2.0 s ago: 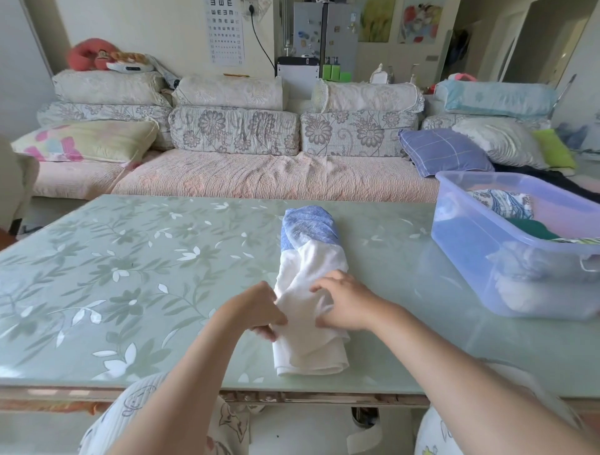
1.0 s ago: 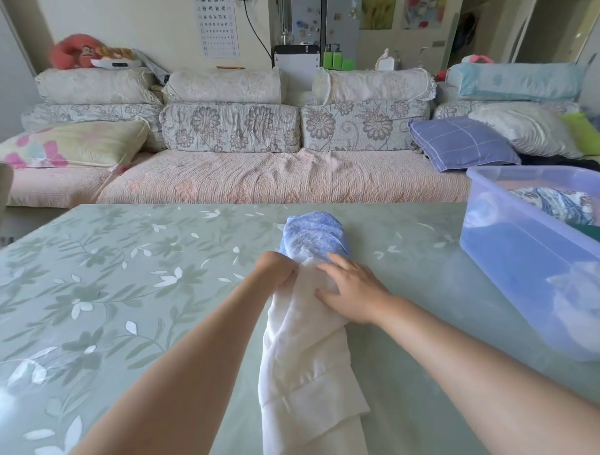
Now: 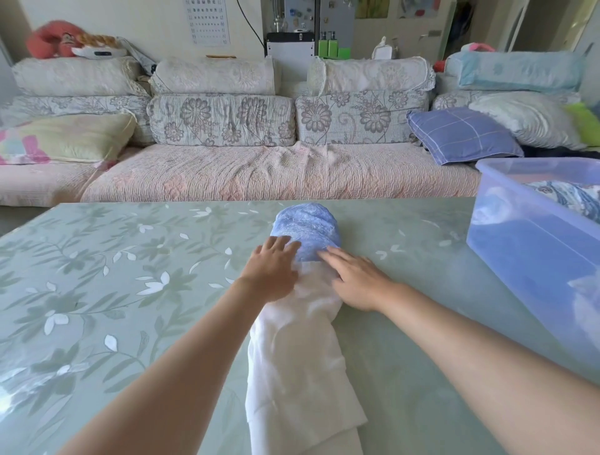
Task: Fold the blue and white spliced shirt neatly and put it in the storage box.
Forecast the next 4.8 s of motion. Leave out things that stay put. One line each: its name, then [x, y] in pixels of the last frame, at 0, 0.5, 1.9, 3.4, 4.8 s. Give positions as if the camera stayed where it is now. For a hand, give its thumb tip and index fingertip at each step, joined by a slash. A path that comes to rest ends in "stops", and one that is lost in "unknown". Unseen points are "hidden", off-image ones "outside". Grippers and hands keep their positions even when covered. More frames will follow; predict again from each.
blue and white shirt: [302, 300] [306, 312] [307, 327] [318, 304] [319, 292]
left hand: [298, 268]/[300, 242] [365, 396]/[363, 371] [314, 387]/[298, 326] [296, 305]/[286, 290] [306, 375]/[312, 315]
right hand: [332, 277]/[320, 248] [349, 309]/[318, 282] [321, 371]/[318, 318] [344, 301]/[349, 283] [355, 362]/[327, 315]

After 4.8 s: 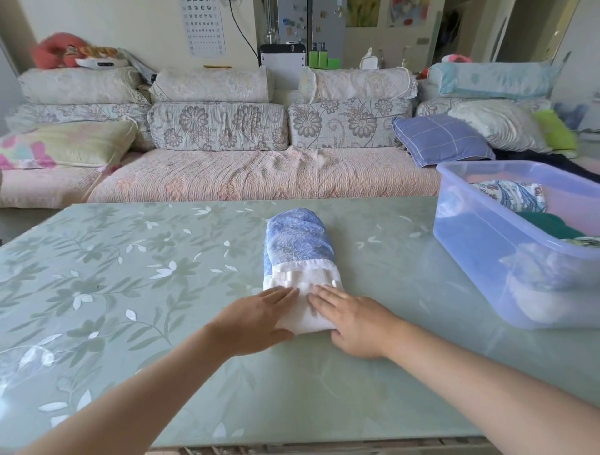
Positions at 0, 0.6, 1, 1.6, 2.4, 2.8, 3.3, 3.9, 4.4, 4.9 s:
blue and white shirt: [302, 270] [302, 275] [300, 271] [312, 280] [311, 273] [313, 268] [313, 269] [314, 275] [321, 275] [326, 273]
left hand: [290, 334]/[296, 288] [239, 309]/[273, 297] [295, 340]/[308, 289] [273, 289]/[276, 284] [293, 319]/[296, 268] [298, 310]/[296, 280] [284, 313]/[279, 304] [308, 304]/[302, 292] [306, 278]/[318, 266] [319, 303]/[323, 275]
right hand: [329, 323]/[308, 288] [363, 311]/[322, 289] [332, 329]/[315, 285] [334, 274]/[345, 280] [319, 321]/[313, 271] [334, 314]/[310, 288] [340, 310]/[319, 274] [344, 294]/[356, 285] [334, 274]/[330, 259] [348, 266]/[362, 269]

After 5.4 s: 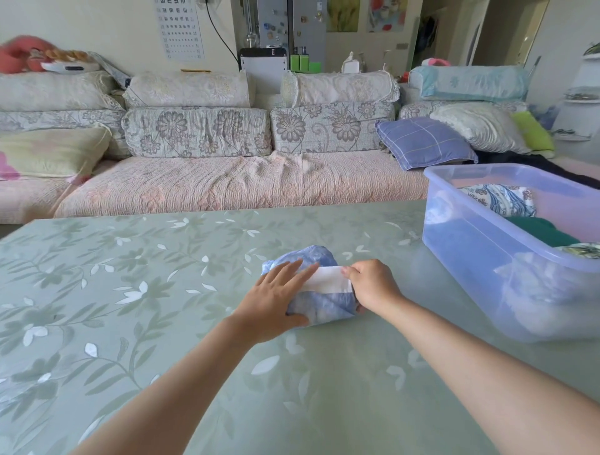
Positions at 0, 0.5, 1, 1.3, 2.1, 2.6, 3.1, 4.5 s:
blue and white shirt: [317, 285] [321, 280] [318, 299] [314, 297] [315, 296] [325, 276] [511, 179] [546, 231]
left hand: [304, 318]/[315, 264] [319, 297]/[317, 279] [304, 303]/[296, 295] [302, 282]/[298, 260] [307, 307]/[306, 276] [299, 287]/[320, 256] [473, 187]/[504, 147] [522, 223]/[523, 218]
right hand: [345, 269]/[353, 287] [353, 264]/[345, 254] [336, 297]/[338, 289] [331, 282]/[336, 273] [336, 312]/[315, 265] [366, 286]/[336, 259] [567, 185]/[517, 144] [574, 216]/[548, 196]

